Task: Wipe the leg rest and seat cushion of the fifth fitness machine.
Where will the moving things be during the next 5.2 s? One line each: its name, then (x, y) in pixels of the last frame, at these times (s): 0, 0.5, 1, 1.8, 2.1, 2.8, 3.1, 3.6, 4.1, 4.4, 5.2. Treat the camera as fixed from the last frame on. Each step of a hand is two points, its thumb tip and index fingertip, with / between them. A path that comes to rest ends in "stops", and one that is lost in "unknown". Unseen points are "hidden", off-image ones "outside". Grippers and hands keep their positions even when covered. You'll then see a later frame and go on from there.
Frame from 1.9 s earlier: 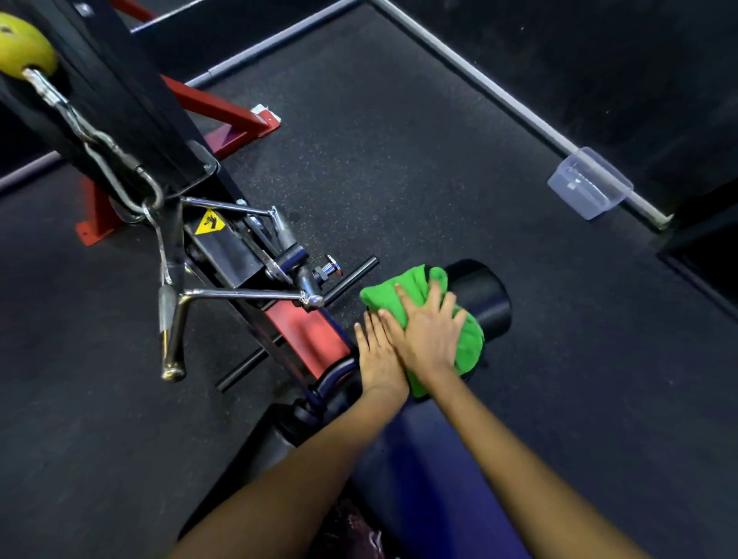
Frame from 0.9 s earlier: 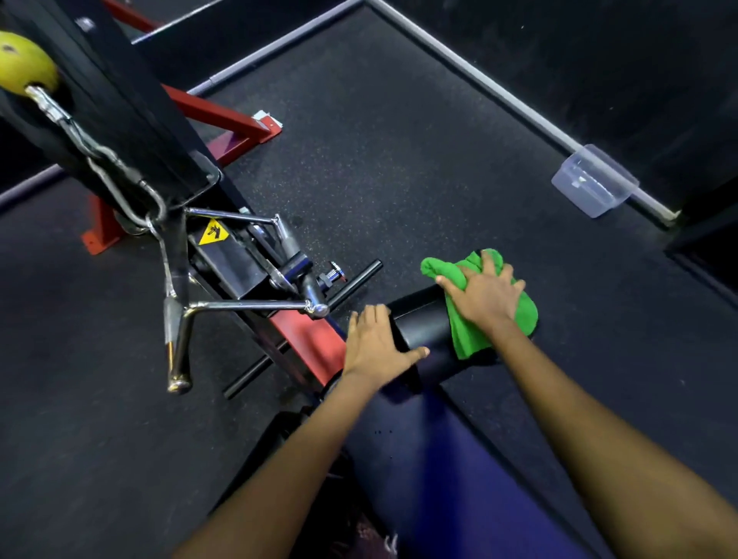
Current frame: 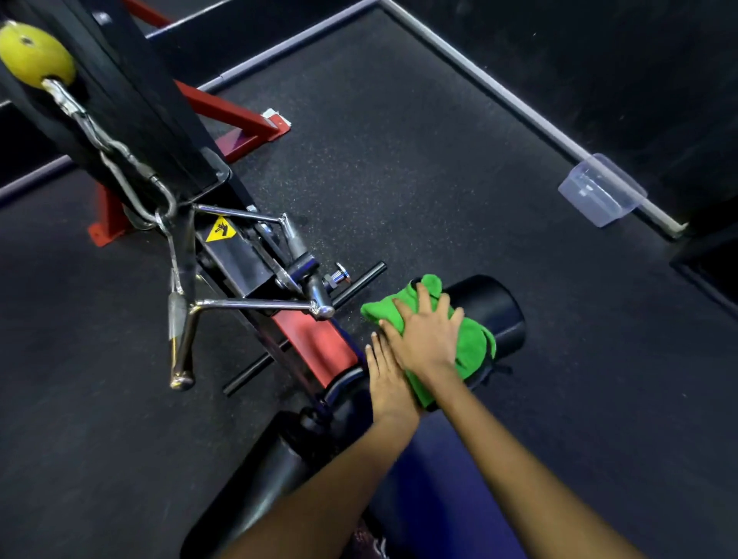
green cleaning cloth: (431, 334) (432, 334) (446, 330) (481, 315) (460, 311) (460, 326) (477, 306) (493, 303) (466, 367) (421, 447) (401, 509)
left hand: (415, 372)/(386, 329) (442, 431)/(397, 354) (433, 442)/(390, 370) (433, 366)/(393, 302) (435, 376)/(401, 321) (433, 356)/(387, 298) (442, 378)/(396, 305) (442, 382)/(402, 317) (467, 376)/(425, 343) (430, 419)/(435, 408) (392, 545)/(375, 498)
right hand: (383, 319)/(397, 300) (385, 317)/(396, 298) (404, 314)/(419, 300) (443, 292)/(460, 274) (416, 290)/(435, 272) (424, 311)/(436, 285) (436, 286)/(455, 271) (456, 280)/(475, 266) (456, 340)/(473, 321) (419, 403)/(438, 383) (417, 497)/(429, 473)

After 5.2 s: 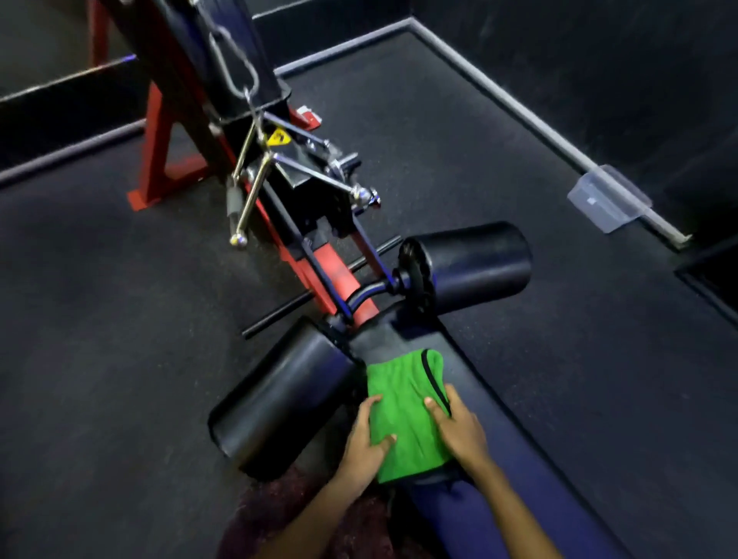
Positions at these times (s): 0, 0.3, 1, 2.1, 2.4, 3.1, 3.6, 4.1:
green cleaning cloth: (408, 413) (406, 409) (426, 408) (423, 341) (426, 375) (456, 366) (462, 395) (471, 430)
left hand: (398, 442)/(385, 400) (398, 435)/(382, 398) (375, 405)/(353, 389) (389, 403)/(359, 386) (387, 400)/(359, 386) (385, 402)/(358, 386) (384, 402)/(358, 385) (401, 404)/(389, 377)
right hand: (424, 400)/(436, 389) (423, 410)/(427, 377) (390, 406)/(388, 380) (393, 336)/(388, 310) (404, 389)/(387, 359) (425, 354)/(425, 327) (427, 385)/(431, 357) (436, 423)/(442, 390)

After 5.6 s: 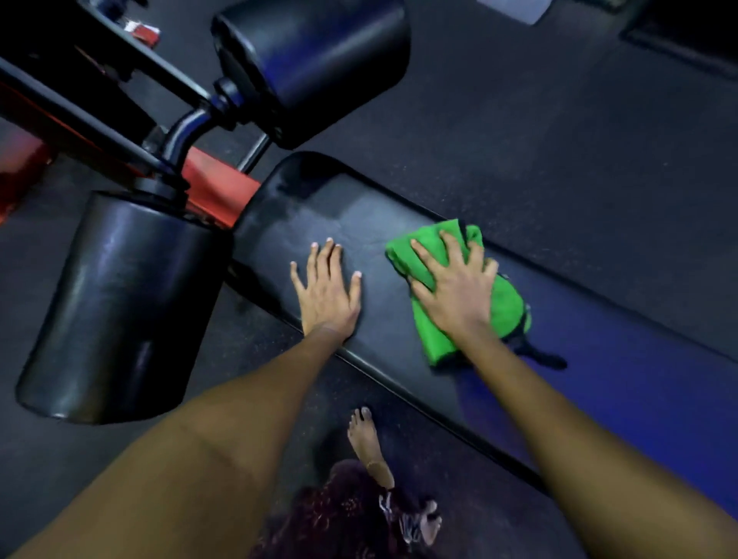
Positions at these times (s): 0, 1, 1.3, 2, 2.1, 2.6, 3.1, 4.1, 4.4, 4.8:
green cleaning cloth: (457, 290) (547, 369) (489, 344) (497, 401) (532, 430) (500, 406) (543, 425) (629, 374) (628, 477) (611, 459)
left hand: (357, 273)/(334, 250) (407, 278)/(385, 235) (407, 279)/(385, 236) (407, 279)/(385, 237) (407, 279)/(385, 237) (408, 284)/(390, 244) (526, 312)/(515, 275) (524, 315)/(511, 275) (525, 315)/(512, 275) (576, 330)/(571, 287)
right hand: (410, 278)/(415, 241) (503, 334)/(524, 306) (444, 320)/(458, 288) (448, 382)/(459, 343) (486, 404)/(497, 366) (456, 387)/(465, 347) (498, 396)/(517, 359) (593, 329)/(639, 308) (572, 451)/(585, 404) (567, 429)/(594, 389)

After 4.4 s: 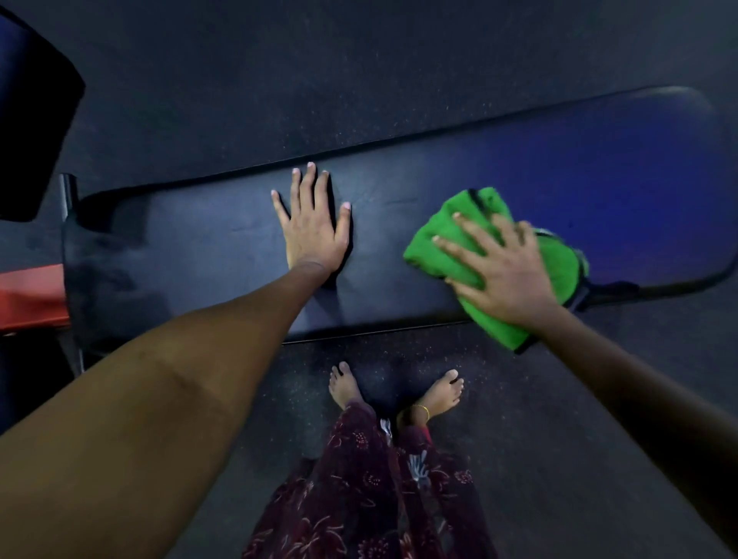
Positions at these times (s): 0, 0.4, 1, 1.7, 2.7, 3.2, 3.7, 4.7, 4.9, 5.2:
green cleaning cloth: (496, 265) (480, 260) (520, 246) (574, 249) (550, 201) (601, 194) (659, 191) (717, 201) (662, 175) (712, 230)
left hand: (345, 202)/(320, 175) (393, 182)/(366, 149) (436, 191)/(413, 154) (433, 192)/(410, 155) (434, 193)/(411, 157) (437, 192)/(410, 158) (550, 159)/(520, 132) (557, 164)/(516, 136) (548, 165)/(515, 134) (577, 162)/(520, 134)
right hand: (449, 278)/(438, 235) (436, 265)/(437, 218) (473, 248)/(473, 199) (523, 250)/(517, 204) (494, 187)/(510, 141) (552, 162)/(581, 119) (604, 171)/(616, 128) (670, 179)/(680, 141) (612, 160)/(625, 113) (660, 218)/(660, 175)

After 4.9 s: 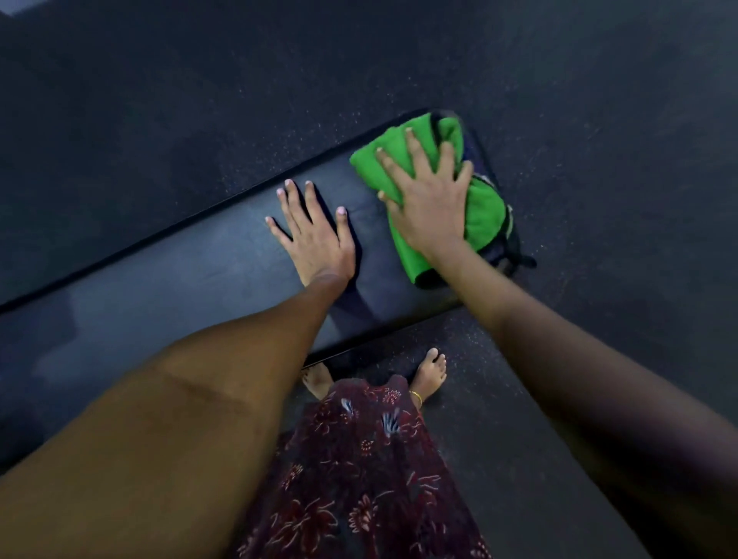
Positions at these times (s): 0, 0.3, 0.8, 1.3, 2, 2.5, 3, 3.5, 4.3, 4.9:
green cleaning cloth: (431, 196) (483, 238) (482, 247) (469, 161) (469, 155) (494, 240) (450, 301) (443, 299) (304, 353) (284, 363)
left hand: (336, 207)/(302, 184) (349, 204)/(304, 184) (362, 207)/(331, 175) (406, 202)/(380, 171) (408, 201)/(380, 172) (402, 247)/(383, 210) (359, 345)/(344, 310) (302, 365)/(258, 360) (269, 411)/(222, 382) (225, 427)/(167, 412)
right hand: (384, 194)/(381, 148) (438, 236)/(431, 197) (446, 260)/(424, 224) (435, 139)/(432, 98) (431, 138)/(429, 93) (452, 241)/(448, 199) (432, 316)/(390, 322) (426, 336)/(385, 338) (302, 393)/(280, 377) (285, 390)/(265, 387)

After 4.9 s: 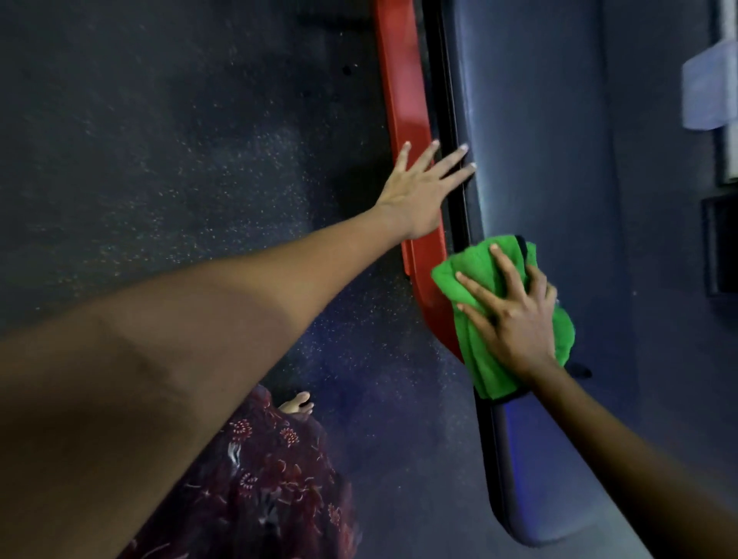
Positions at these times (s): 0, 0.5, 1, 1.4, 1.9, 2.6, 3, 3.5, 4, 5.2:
green cleaning cloth: (504, 313) (496, 254) (493, 174) (493, 165) (491, 43) outside outside outside outside (601, 193)
left hand: (426, 210)/(474, 159) (440, 192)/(470, 147) (444, 99)/(473, 68) (444, 99)/(442, 45) (500, 128)/(435, 90) (502, 95)/(422, 47) (496, 15)/outside (507, 6)/outside (514, 8)/outside (612, 126)/(608, 119)
right hand: (463, 298)/(462, 271) (455, 236)/(452, 216) (450, 149)/(448, 132) (449, 168)/(445, 131) (447, 47)/(432, 5) outside outside outside outside (605, 142)/(607, 153)

